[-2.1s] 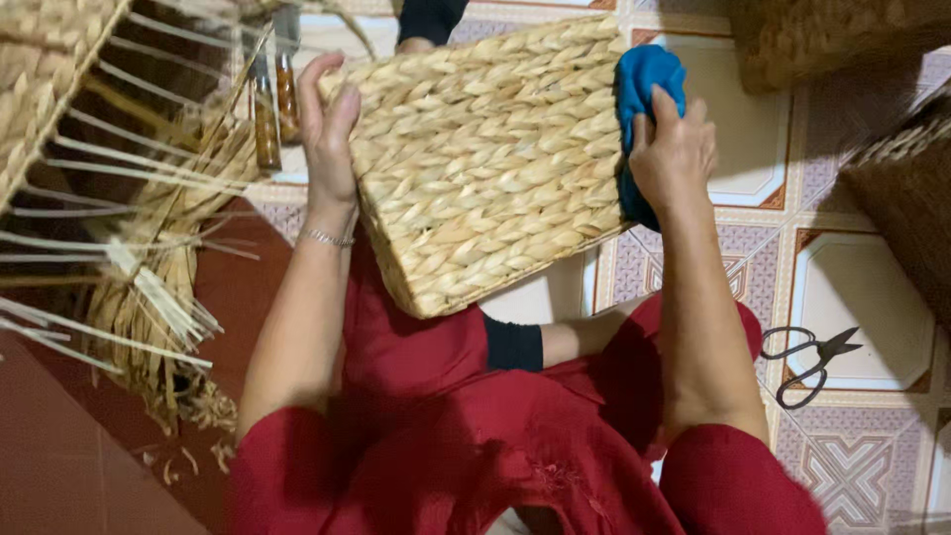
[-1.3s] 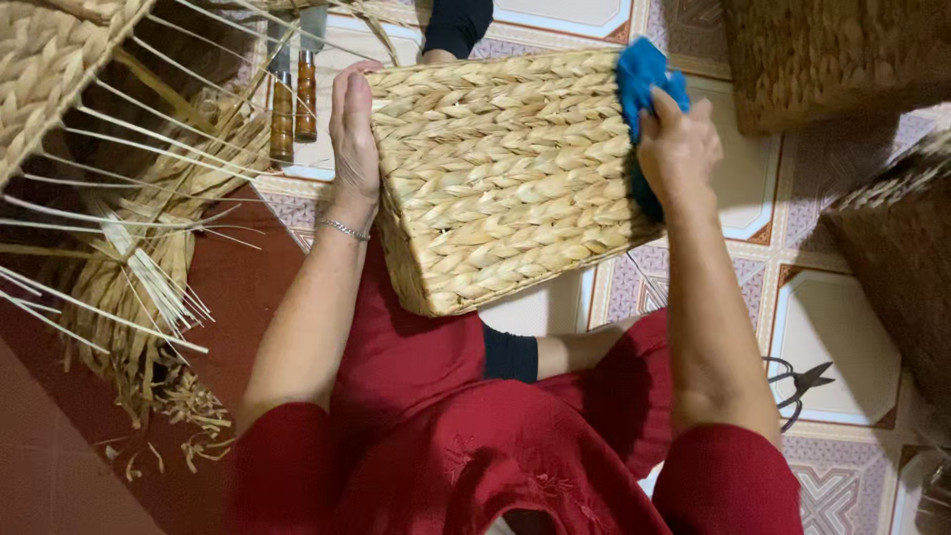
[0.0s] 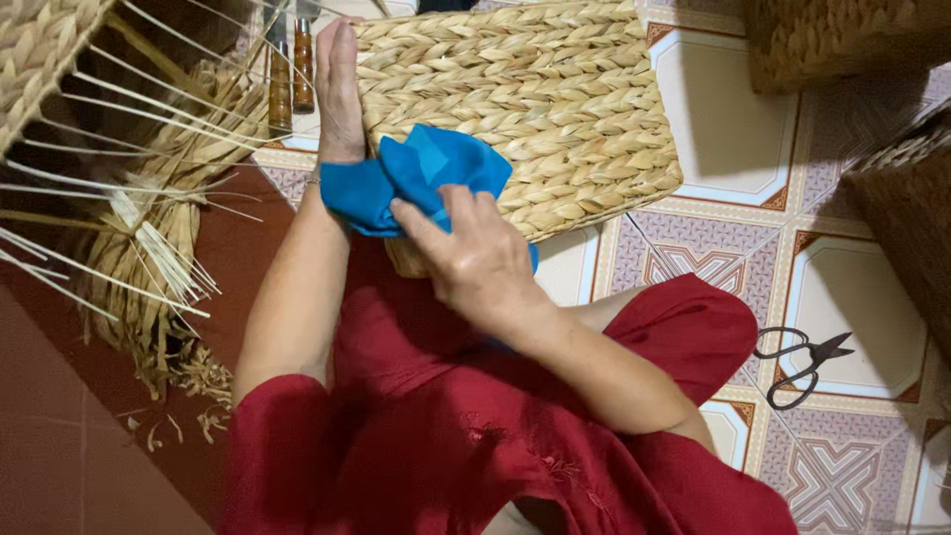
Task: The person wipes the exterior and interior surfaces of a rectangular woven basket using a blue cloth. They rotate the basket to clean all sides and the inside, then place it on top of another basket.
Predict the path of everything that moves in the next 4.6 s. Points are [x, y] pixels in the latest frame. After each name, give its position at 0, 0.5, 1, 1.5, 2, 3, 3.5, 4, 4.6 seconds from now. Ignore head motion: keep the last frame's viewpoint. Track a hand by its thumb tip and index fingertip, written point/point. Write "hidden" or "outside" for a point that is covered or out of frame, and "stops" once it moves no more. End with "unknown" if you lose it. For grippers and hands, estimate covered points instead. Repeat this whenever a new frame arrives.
rectangular woven basket: [513, 126] [497, 136] [507, 140] [507, 138] [506, 139] [495, 141] [489, 135] [492, 136] [518, 132]
blue cloth: [419, 178] [640, 85] outside [541, 58] [587, 113] [649, 151] [640, 151] [628, 123] [472, 125]
right hand: [447, 237]/[418, 200] [637, 99]/[643, 81] [509, 39]/[492, 9] [518, 116]/[527, 83] [605, 157]/[606, 128] [650, 191]/[659, 169] [665, 157]/[690, 116] [625, 150]/[649, 114] [523, 168]/[508, 135]

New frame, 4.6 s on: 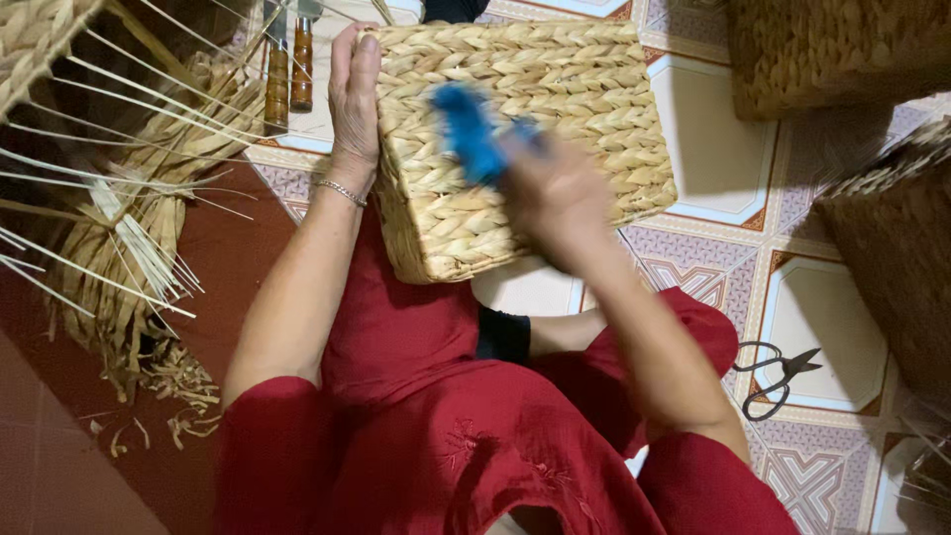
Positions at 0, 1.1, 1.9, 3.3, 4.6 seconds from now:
rectangular woven basket: [517, 146] [506, 149] [502, 150] hidden [542, 147]
blue cloth: [478, 137] [641, 61] [664, 155] [456, 245] [625, 210]
right hand: [525, 181]/[513, 148] [628, 78]/[643, 65] [654, 174]/[667, 150] [477, 301]/[462, 257] [634, 244]/[652, 200]

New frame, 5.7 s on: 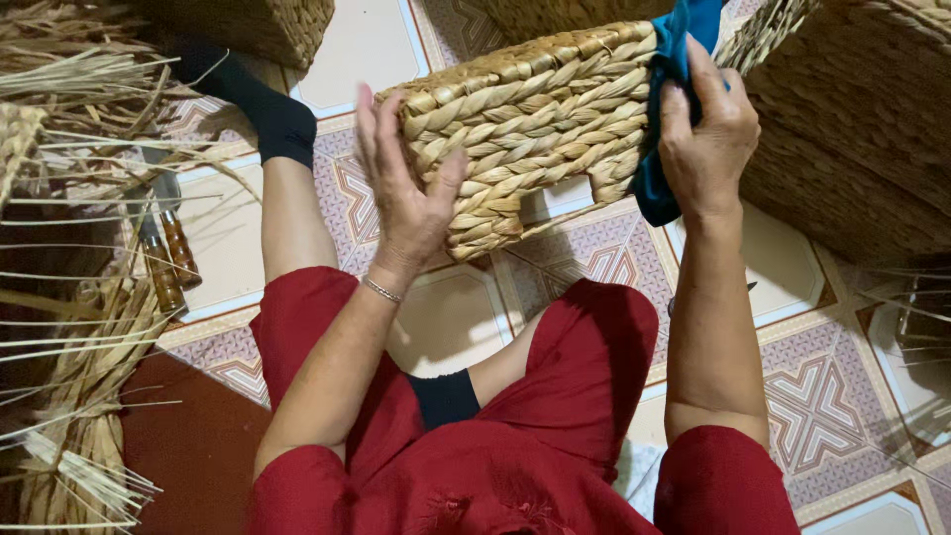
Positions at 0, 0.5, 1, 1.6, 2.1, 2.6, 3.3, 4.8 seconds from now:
rectangular woven basket: [523, 137] [546, 99] [506, 104] [520, 82] [535, 86] [525, 81] [469, 57] [455, 196]
blue cloth: [676, 74] [443, 100] [592, 31] [638, 83] [422, 195] [633, 137] [600, 91] [567, 210]
left hand: [459, 150]/[395, 94] [408, 88]/[409, 62] [420, 67]/[412, 44] [415, 44]/[404, 21] [406, 40]/[400, 21] [407, 36]/[396, 13] outside [367, 199]/[385, 193]
right hand: [678, 90]/[686, 44] [456, 170]/[444, 130] [600, 56]/[600, 36] [637, 117]/[641, 77] [450, 248]/[442, 191] [622, 151]/[655, 97] [589, 100]/[629, 51] [563, 218]/[571, 190]

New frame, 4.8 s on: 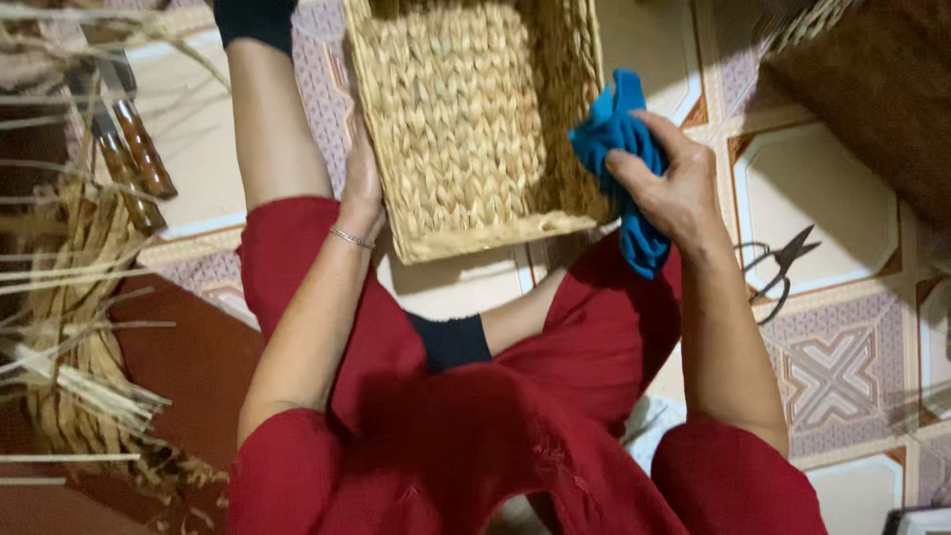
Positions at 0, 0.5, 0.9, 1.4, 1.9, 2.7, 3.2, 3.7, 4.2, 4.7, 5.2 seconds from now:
rectangular woven basket: [478, 119] [477, 142] [472, 152] [472, 152] [469, 146] [480, 124] [478, 104] [477, 100] [474, 99] [473, 87] [474, 99]
blue cloth: [621, 149] [500, 228] [511, 232] [448, 240] [484, 262] [370, 178] [380, 110] [367, 7] [394, 235] outside [375, 65]
left hand: [365, 110]/[389, 96] [391, 189]/[370, 150] [411, 224]/[374, 175] [422, 288]/[425, 220] [511, 274]/[524, 233] [370, 195]/[349, 136] [389, 132]/[350, 70] outside [395, 251]/[393, 207] outside [367, 101]/[344, 42]
right hand: [615, 160]/[631, 120] [501, 264]/[504, 234] [515, 243]/[516, 196] [614, 200]/[595, 182] [598, 161]/[597, 128] [572, 163]/[595, 117] [575, 163]/[594, 119] [577, 162]/[597, 120] [577, 157]/[594, 117] [563, 168]/[592, 110] [563, 167]/[590, 111]

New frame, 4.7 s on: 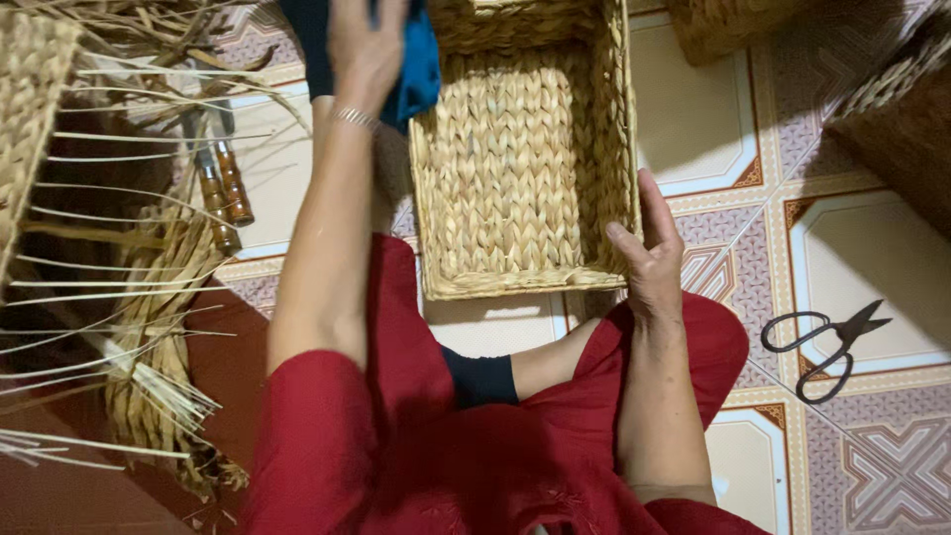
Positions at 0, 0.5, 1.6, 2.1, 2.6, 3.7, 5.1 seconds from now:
blue cloth: [410, 62] [434, 124] hidden outside [532, 53] [572, 99] [550, 88]
left hand: outside [424, 155]/[409, 105] unknown
right hand: [607, 229]/[642, 174] [607, 228]/[639, 175] [604, 229]/[634, 181] [603, 231]/[634, 184] [652, 215]/[638, 183] [669, 228]/[665, 183] [647, 224]/[633, 185]

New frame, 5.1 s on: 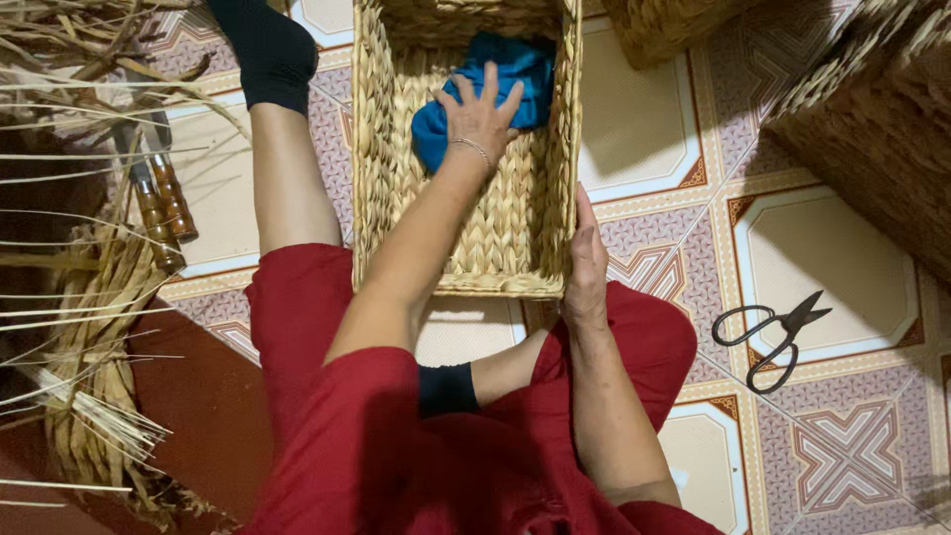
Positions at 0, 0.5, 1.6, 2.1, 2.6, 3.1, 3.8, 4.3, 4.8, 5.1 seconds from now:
rectangular woven basket: [467, 146] [466, 155] [467, 159] [467, 153] [465, 155] [463, 164] [466, 155] [452, 146] stops
blue cloth: [498, 92] [503, 228] [480, 205] [504, 90] [508, 180] [476, 251] [482, 83] [481, 203] [442, 207] [443, 195]
left hand: [514, 128]/[523, 72] [475, 248]/[496, 246] [455, 241]/[465, 223] [512, 101]/[503, 52] [506, 220]/[518, 208] [480, 255]/[482, 247] [473, 128]/[481, 77] [448, 231]/[500, 178] [420, 247]/[420, 112] [366, 156]/[425, 134]
right hand: [590, 225]/[579, 187] [576, 223]/[584, 185] [568, 224]/[579, 186] [569, 227]/[578, 188] [566, 230]/[579, 191] [561, 223]/[577, 185] [560, 227]/[576, 186] [559, 220]/[588, 179] [504, 191]/[518, 116] [495, 202]/[492, 157]

